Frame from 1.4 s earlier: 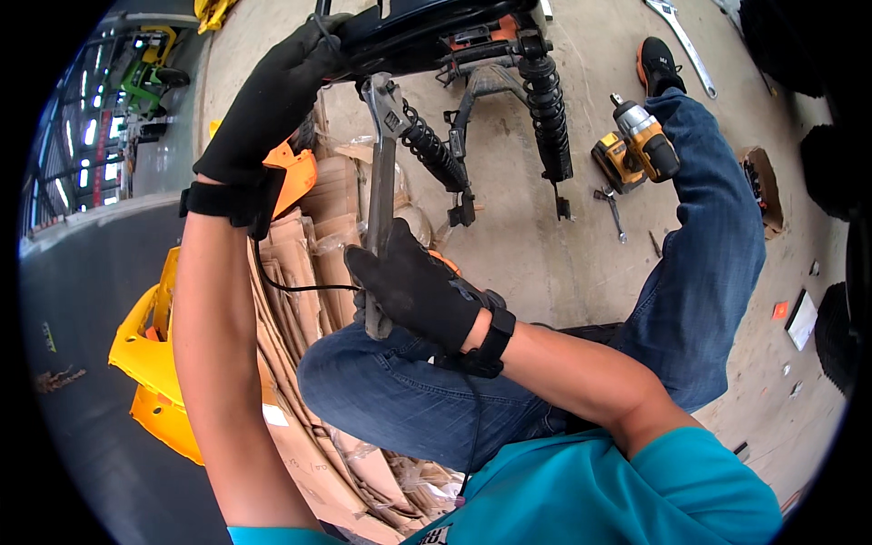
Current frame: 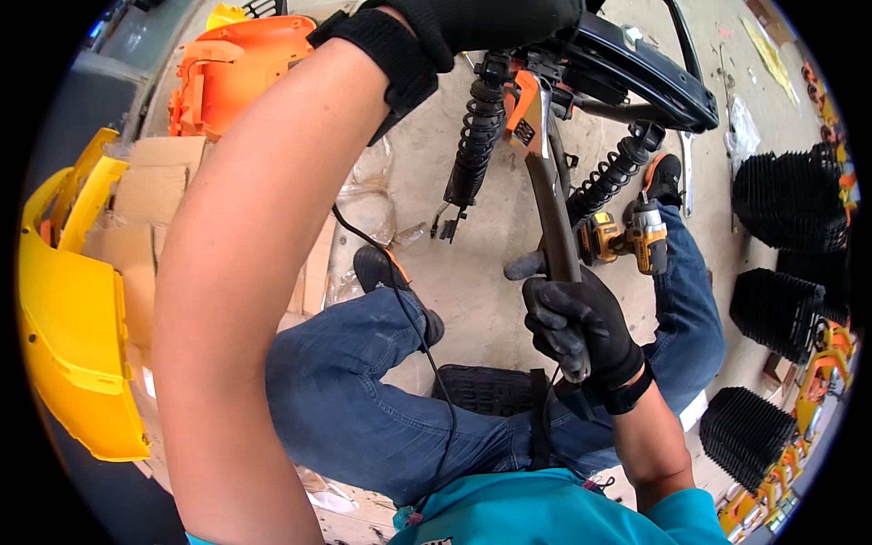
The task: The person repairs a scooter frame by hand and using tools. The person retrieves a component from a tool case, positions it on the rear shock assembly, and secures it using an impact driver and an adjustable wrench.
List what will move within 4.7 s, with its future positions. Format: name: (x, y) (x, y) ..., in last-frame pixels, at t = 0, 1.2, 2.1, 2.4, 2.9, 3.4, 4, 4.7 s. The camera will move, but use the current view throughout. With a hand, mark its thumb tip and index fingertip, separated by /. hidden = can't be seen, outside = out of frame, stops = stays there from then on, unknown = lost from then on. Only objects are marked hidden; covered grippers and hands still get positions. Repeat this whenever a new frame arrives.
large adjustable wrench with dark handle: (553, 218) (511, 209) (522, 210) (524, 212) (528, 211) (547, 221) (530, 218) (524, 222)
black scooter frame with rear shocks: (586, 68) (596, 83) (602, 76) (601, 76) (576, 58) stops
left hand: (583, 5)/(570, 23) (584, 18)/(582, 26) (584, 12)/(584, 22) (583, 13)/(583, 22) (450, 79)/(467, 95) (522, 129)/(542, 119) (522, 129)/(545, 118) (511, 115)/(535, 109)
right hand: (545, 285)/(515, 272) (489, 258)/(472, 251) (510, 263)/(487, 249) (509, 270)/(487, 253) (517, 263)/(492, 248) (517, 266)/(497, 253) (484, 261)/(472, 252) (481, 255)/(464, 247)

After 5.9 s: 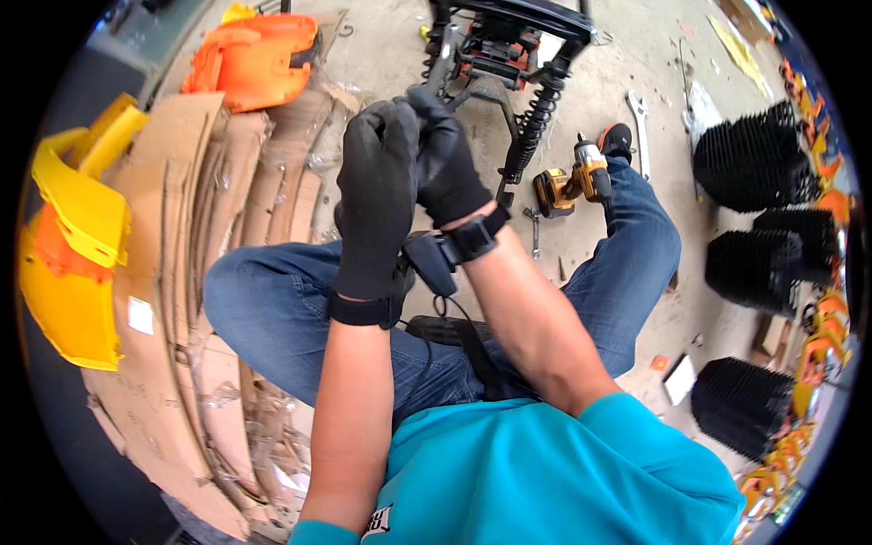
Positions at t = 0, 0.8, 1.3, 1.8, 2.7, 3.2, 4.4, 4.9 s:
large adjustable wrench with dark handle: (426, 98) (424, 92) (425, 90) (415, 92) (409, 88) (409, 86) (411, 81) (429, 86)
black scooter frame with rear shocks: (504, 38) (504, 38) (507, 38) (490, 43) (483, 42) (482, 47) (470, 37) (479, 37)
left hand: (398, 112)/(392, 111) (401, 160)/(363, 105) outside outside outside outside outside outside
right hand: (415, 91)/(405, 102) (401, 107)/(401, 120) (396, 112)/(393, 122) (386, 110)/(396, 142) (375, 104)/(386, 140) (382, 96)/(391, 130) (382, 81)/(398, 113) (401, 88)/(417, 120)

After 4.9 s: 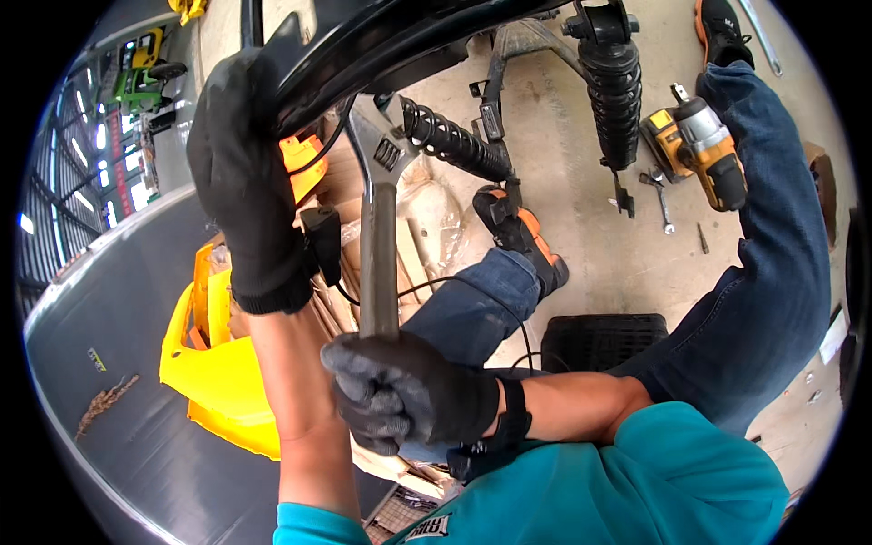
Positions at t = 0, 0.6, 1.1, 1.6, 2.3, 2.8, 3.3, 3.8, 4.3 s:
large adjustable wrench with dark handle: (379, 256) (402, 280) (414, 273) (435, 271) (447, 250) (463, 252) (455, 222) (463, 214) (459, 192)
black scooter frame with rear shocks: (416, 30) (462, 0) (457, 2) (464, 14) outside outside outside (406, 10) (384, 1)
left hand: (270, 106)/(250, 64) (314, 34)/(313, 6) (319, 33)/(324, 2) (303, 26)/outside outside (312, 15)/outside (348, 167)/(316, 25) (343, 89)/(351, 21) (345, 75)/(358, 65)
right hand: (344, 326)/(375, 379) (374, 308)/(363, 323) (385, 314)/(391, 299) (409, 314)/(408, 287) (428, 285)/(436, 264) (439, 280)/(456, 279) (426, 266)/(450, 243) (438, 244)/(462, 231) (432, 225)/(463, 230)

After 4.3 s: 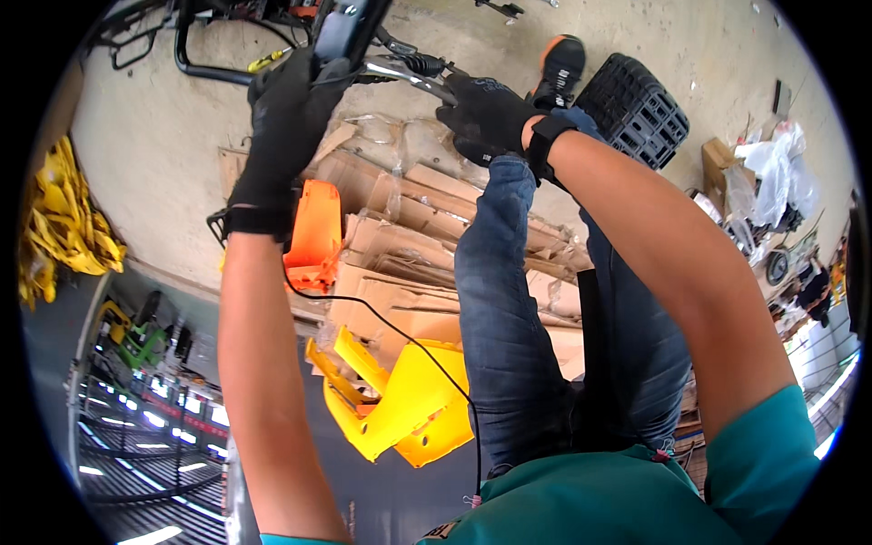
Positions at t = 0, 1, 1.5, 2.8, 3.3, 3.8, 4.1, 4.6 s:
large adjustable wrench with dark handle: (433, 87) (438, 107) (429, 102) (447, 93) (442, 95) (432, 105) (423, 113) (425, 121)
black scooter frame with rear shocks: (320, 27) outside outside outside outside outside outside (292, 7)
left hand: (339, 67)/(334, 65) outside outside outside outside outside outside outside
right hand: (441, 112)/(457, 105) (464, 130)/(474, 142) (470, 128)/(465, 114) (480, 105)/(473, 96) (477, 112)/(469, 99) (463, 124)/(460, 114) (452, 137)/(449, 126) (449, 149)/(462, 148)

